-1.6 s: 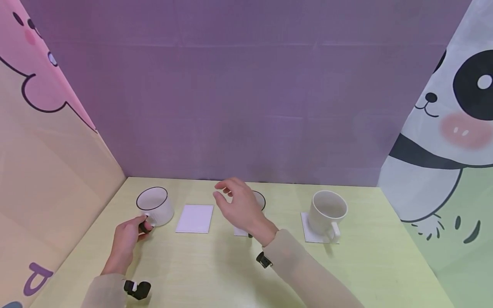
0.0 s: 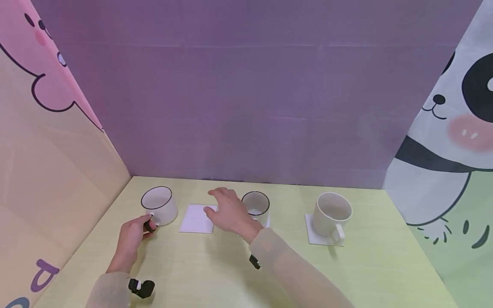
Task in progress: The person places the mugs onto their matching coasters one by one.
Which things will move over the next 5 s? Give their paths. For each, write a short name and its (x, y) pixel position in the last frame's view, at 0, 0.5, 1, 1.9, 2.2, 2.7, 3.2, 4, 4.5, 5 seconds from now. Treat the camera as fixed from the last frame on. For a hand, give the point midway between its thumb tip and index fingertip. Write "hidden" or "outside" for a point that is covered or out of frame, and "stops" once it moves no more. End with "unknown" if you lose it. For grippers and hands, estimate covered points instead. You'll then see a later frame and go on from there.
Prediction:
right hand: (202, 198) (200, 203) (198, 207) (202, 214) (203, 216) (204, 216) (205, 217) (204, 221) stops

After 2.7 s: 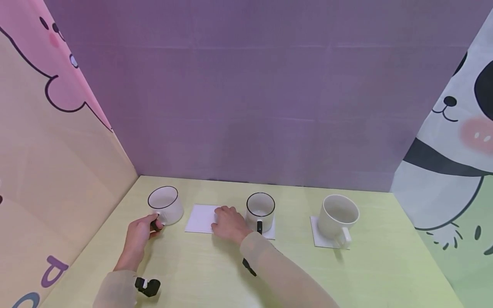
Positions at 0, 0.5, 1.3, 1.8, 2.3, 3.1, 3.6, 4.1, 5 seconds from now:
wide white mug with black rim: (166, 206) (165, 206) (166, 206) (165, 206) (167, 205) (169, 202) (175, 201) (181, 201) (193, 205)
left hand: (156, 217) (156, 217) (156, 217) (157, 217) (158, 217) (161, 214) (166, 214) (171, 215) (183, 217)

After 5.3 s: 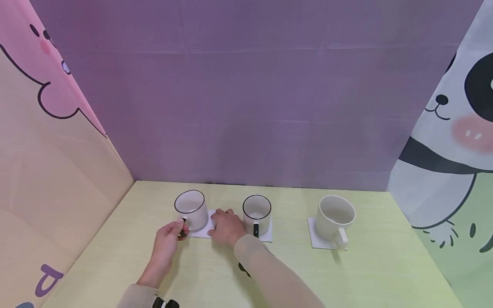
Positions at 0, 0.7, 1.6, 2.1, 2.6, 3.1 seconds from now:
right hand: (206, 223) (205, 223) (206, 224) (207, 231) (205, 227) (213, 231)

